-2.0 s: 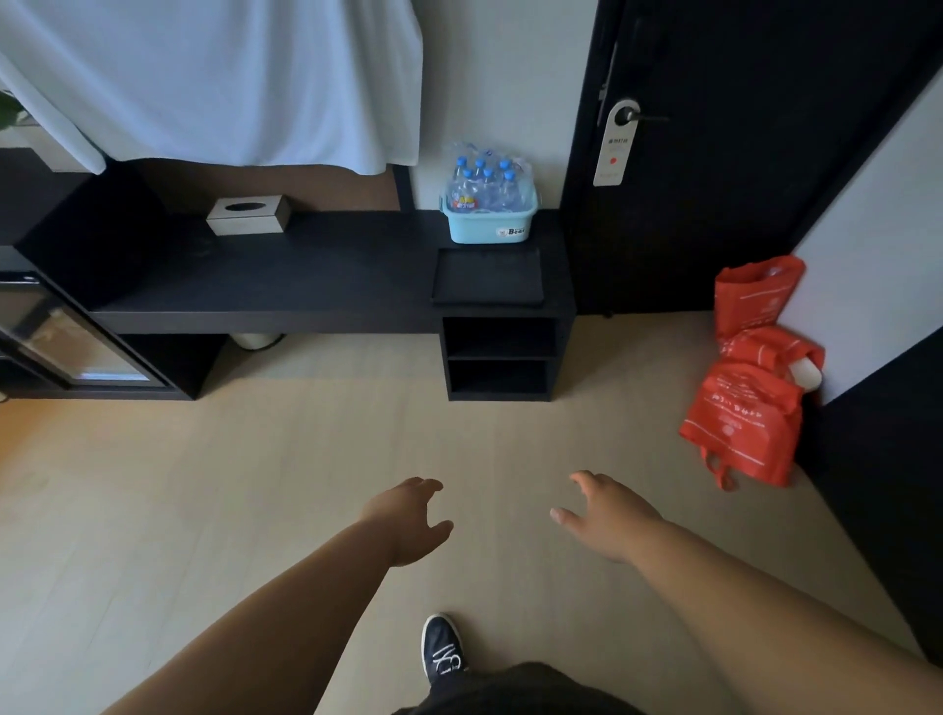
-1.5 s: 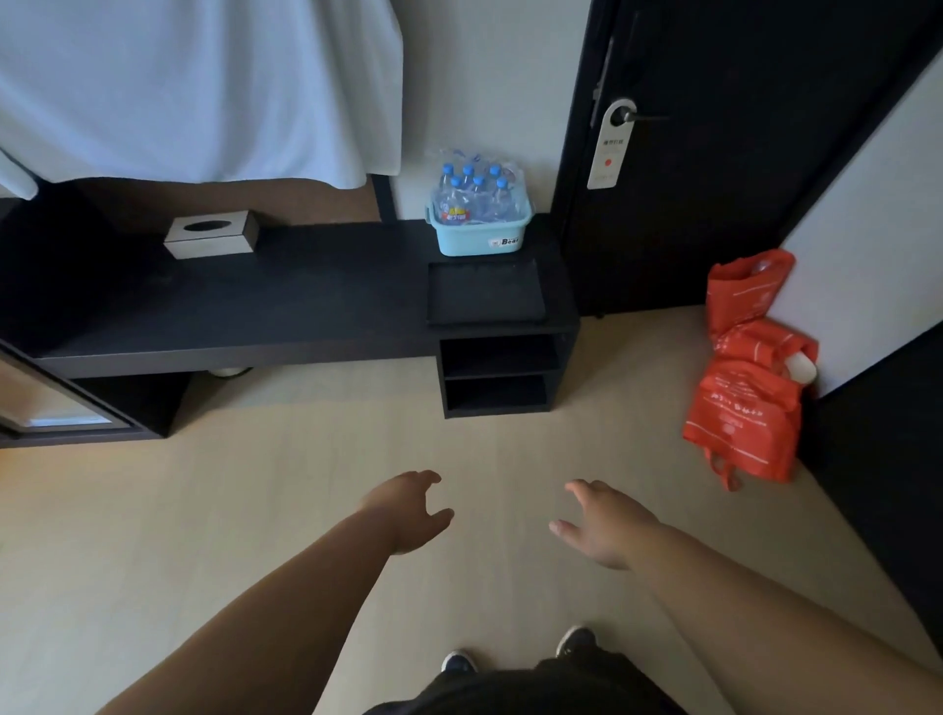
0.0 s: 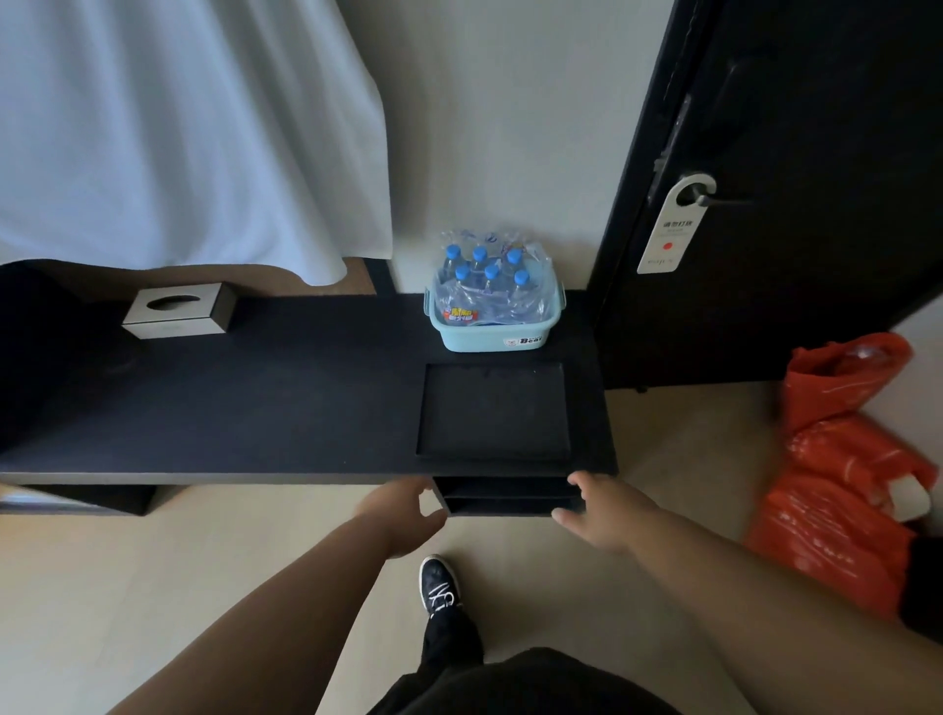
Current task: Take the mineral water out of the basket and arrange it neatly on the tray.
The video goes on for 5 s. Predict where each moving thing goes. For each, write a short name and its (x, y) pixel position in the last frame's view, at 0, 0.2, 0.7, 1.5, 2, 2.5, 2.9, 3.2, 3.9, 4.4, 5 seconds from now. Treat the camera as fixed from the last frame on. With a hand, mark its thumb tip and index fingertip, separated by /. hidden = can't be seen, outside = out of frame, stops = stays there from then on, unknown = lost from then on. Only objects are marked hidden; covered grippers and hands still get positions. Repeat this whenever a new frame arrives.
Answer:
blue-capped water bottle: (463, 298) (463, 298) (463, 298) (463, 298) (463, 298) (462, 296) (461, 291) (455, 264) (439, 276) (437, 375) (433, 407)
blue-capped water bottle: (492, 298) (492, 298) (492, 298) (492, 298) (492, 298) (488, 297) (488, 291) (485, 261) (471, 268) (466, 371) (462, 407)
left hand: (445, 510)/(432, 486) (427, 451)/(416, 429) (410, 384)/(402, 372) (458, 331)/(443, 328) (456, 264)/(449, 261) (464, 276)/(464, 275) (462, 273)/(462, 272) (459, 245)/(458, 246) (443, 245)/(437, 246) (443, 342)/(436, 342) (445, 353)/(434, 361)
right hand: (552, 507)/(572, 471) (531, 456)/(553, 430) (492, 407)/(514, 389) (521, 322)/(535, 318) (495, 270)/(509, 264) (486, 273)/(494, 275) (485, 267)/(492, 264) (483, 238)/(490, 237) (465, 237)/(479, 238) (461, 341)/(467, 340) (457, 357)/(467, 371)

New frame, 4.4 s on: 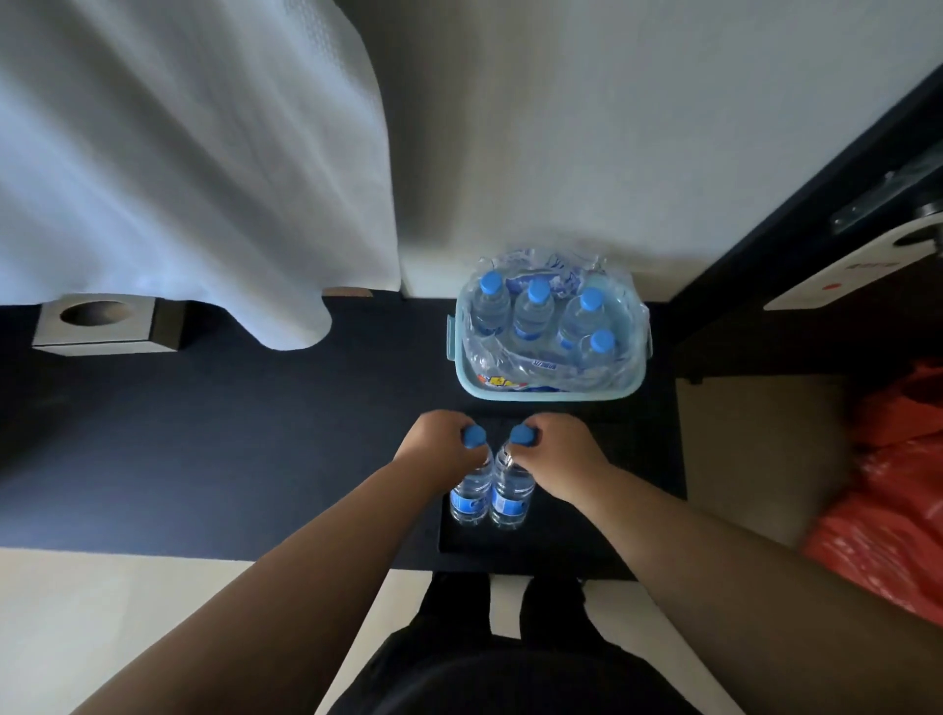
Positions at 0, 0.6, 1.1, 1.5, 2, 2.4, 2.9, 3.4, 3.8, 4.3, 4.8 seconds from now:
blue-capped water bottle: (489, 308) (489, 308) (489, 308) (489, 308) (489, 308) (495, 307) (495, 321) (502, 317) (533, 347) (551, 480) (531, 508)
blue-capped water bottle: (532, 315) (532, 315) (532, 315) (532, 315) (532, 315) (532, 312) (531, 321) (555, 314) (594, 348) (604, 482) (576, 515)
left hand: (483, 452)/(473, 452) (478, 423)/(463, 431) (465, 428)/(452, 440) (460, 400)/(446, 408) (483, 310)/(470, 294) (498, 294)/(495, 266) (495, 299)/(500, 288) (514, 296)/(511, 281) (558, 311)/(552, 298) (574, 443)/(563, 440) (547, 450)/(530, 461)
right hand: (510, 451)/(520, 451) (494, 424)/(507, 447) (501, 427)/(514, 454) (503, 414)/(512, 417) (528, 313)/(543, 302) (531, 305)/(550, 284) (532, 299)/(539, 290) (550, 284)/(565, 272) (594, 306)/(613, 297) (603, 442)/(618, 440) (568, 462)/(576, 467)

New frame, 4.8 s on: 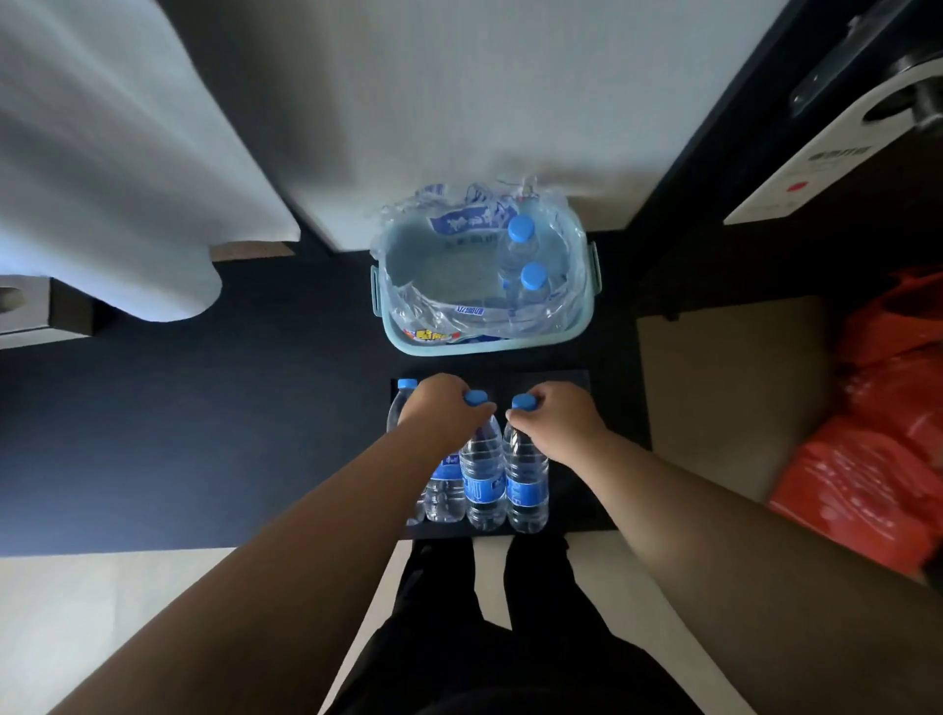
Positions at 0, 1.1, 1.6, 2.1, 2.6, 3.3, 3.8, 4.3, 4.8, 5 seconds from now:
blue-capped water bottle: (526, 470) (526, 451) (556, 453) stops
blue-capped water bottle: (517, 257) (517, 257) (517, 257) (517, 261) (511, 272) (470, 256) (471, 398) (466, 462) (461, 447) (465, 449)
blue-capped water bottle: (530, 298) (530, 298) (530, 298) (530, 299) (529, 302) (531, 266) (539, 400) (528, 465) (531, 463) (536, 460)
left hand: (487, 405)/(469, 418) (478, 393)/(461, 395) (487, 277)/(473, 263) (515, 243)/(520, 210) (511, 246)/(510, 229) (475, 213)/(466, 190) (477, 364)/(463, 354) (472, 426)/(462, 420) (458, 375)/(446, 380) (465, 374)/(451, 379)
right hand: (511, 416)/(519, 421) (525, 410)/(546, 400) (535, 285)/(558, 272) (523, 276)/(549, 252) (517, 279)/(536, 269) (529, 226)/(544, 210) (526, 355)/(554, 358) (515, 417)/(526, 416) (517, 394)/(536, 402) (523, 387)/(543, 387)

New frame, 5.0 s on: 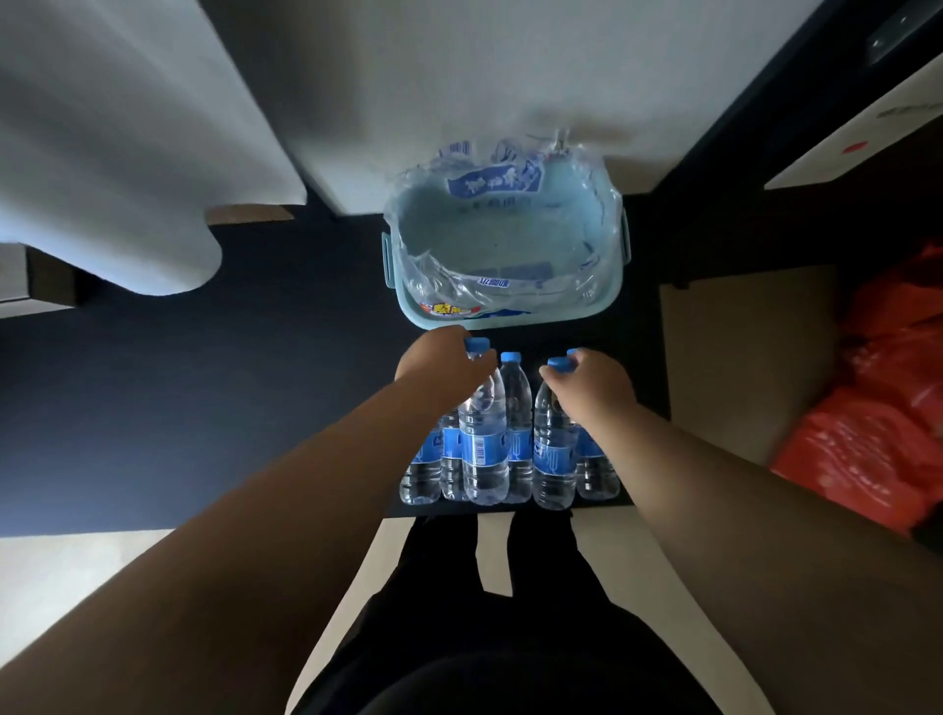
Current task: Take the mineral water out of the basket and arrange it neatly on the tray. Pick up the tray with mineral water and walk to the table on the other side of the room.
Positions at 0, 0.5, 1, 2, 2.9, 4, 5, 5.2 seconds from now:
blue-capped water bottle: (423, 445) (423, 445) (423, 445) (423, 445) (423, 445) (355, 430) (246, 585) (190, 635)
blue-capped water bottle: (454, 436) (454, 436) (454, 436) (454, 436) (454, 436) (401, 428) (294, 548) (235, 593)
blue-capped water bottle: (516, 432) (516, 432) (516, 432) (516, 432) (516, 432) (484, 427) (379, 494) (310, 531)
blue-capped water bottle: (594, 441) (594, 441) (594, 441) (594, 441) (594, 441) (593, 418) (493, 423) (409, 449)
blue-capped water bottle: (483, 427) (485, 437) (484, 434) (484, 434) (484, 434) (442, 432) (338, 515) (274, 555)
blue-capped water bottle: (556, 438) (552, 427) (553, 425) (553, 425) (553, 425) (535, 420) (437, 445) (366, 472)
left hand: (487, 351)/(472, 356) (489, 359)/(473, 371) (484, 377)/(457, 377) (438, 440)/(406, 440) (455, 410)/(406, 431) (396, 409)/(368, 426) (255, 546)/(272, 575) (186, 603)/(212, 625)
right hand: (546, 363)/(565, 363) (556, 372)/(570, 390) (573, 402)/(585, 405) (577, 428)/(614, 427) (572, 393)/(595, 427) (554, 381)/(588, 390) (433, 408)/(475, 350) (353, 433)/(402, 356)

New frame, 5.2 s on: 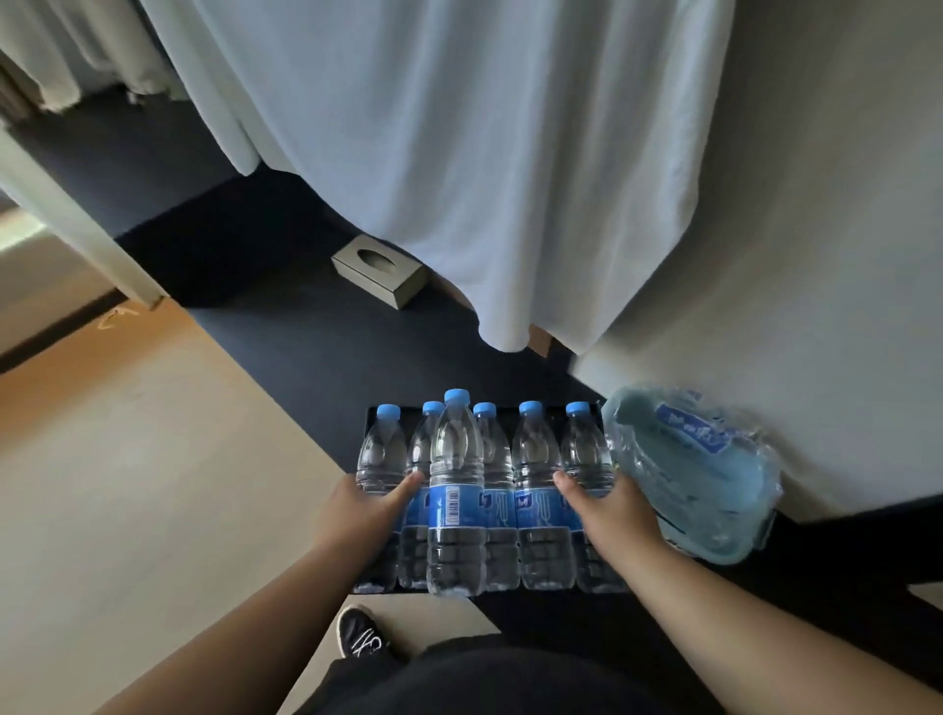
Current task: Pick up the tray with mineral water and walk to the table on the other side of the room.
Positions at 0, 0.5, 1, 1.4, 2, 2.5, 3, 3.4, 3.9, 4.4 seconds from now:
blue-capped water bottle: (380, 495) (194, 493) (14, 515) outside outside outside outside outside outside outside
blue-capped water bottle: (421, 495) (235, 481) (62, 494) (12, 488) outside outside outside outside outside outside
blue-capped water bottle: (495, 497) (301, 461) (123, 457) (72, 440) (21, 360) outside outside outside outside outside
blue-capped water bottle: (592, 497) (383, 437) (195, 415) (139, 388) (77, 306) outside outside outside outside (20, 124)
blue-capped water bottle: (457, 495) (267, 470) (91, 474) (42, 461) outside outside outside outside outside outside
blue-capped water bottle: (541, 497) (341, 450) (161, 438) (110, 415) (54, 334) outside outside outside outside (7, 137)
left hand: (419, 473)/(406, 498) (214, 463)/(193, 479) (16, 475)/(5, 495) outside outside outside outside outside outside outside
right hand: (557, 470)/(591, 462) (350, 426)/(407, 417) (172, 412)/(249, 391) (118, 394)/(186, 368) (52, 316)/(116, 295) outside/(36, 281) outside outside outside (26, 135)/(71, 143)

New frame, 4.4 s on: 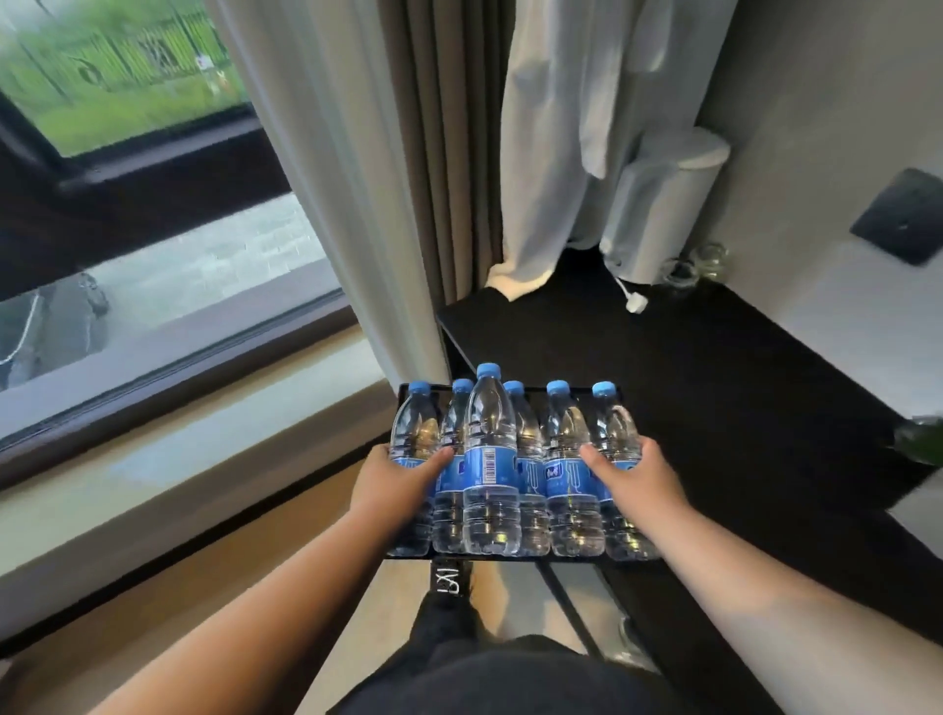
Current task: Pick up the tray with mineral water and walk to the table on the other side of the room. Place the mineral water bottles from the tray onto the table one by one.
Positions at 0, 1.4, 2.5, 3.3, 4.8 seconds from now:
blue-capped water bottle: (414, 467) (596, 377) (586, 375) (585, 378) (617, 332)
blue-capped water bottle: (452, 467) (613, 412) stops
blue-capped water bottle: (526, 469) (658, 470) (648, 465) stops
blue-capped water bottle: (619, 470) (729, 562) (721, 553) stops
blue-capped water bottle: (491, 461) (640, 424) (649, 416) (646, 415) (672, 376)
blue-capped water bottle: (569, 470) (689, 507) (682, 503) stops
left hand: (453, 452)/(418, 453) (618, 367)/(600, 371) (609, 369)/(590, 358) (625, 358)/(607, 355) (680, 297)/(656, 294)
right hand: (581, 448)/(616, 444) (733, 509)/(755, 539) (741, 490)/(764, 525) (708, 379)/(706, 408) (727, 299)/(722, 318)

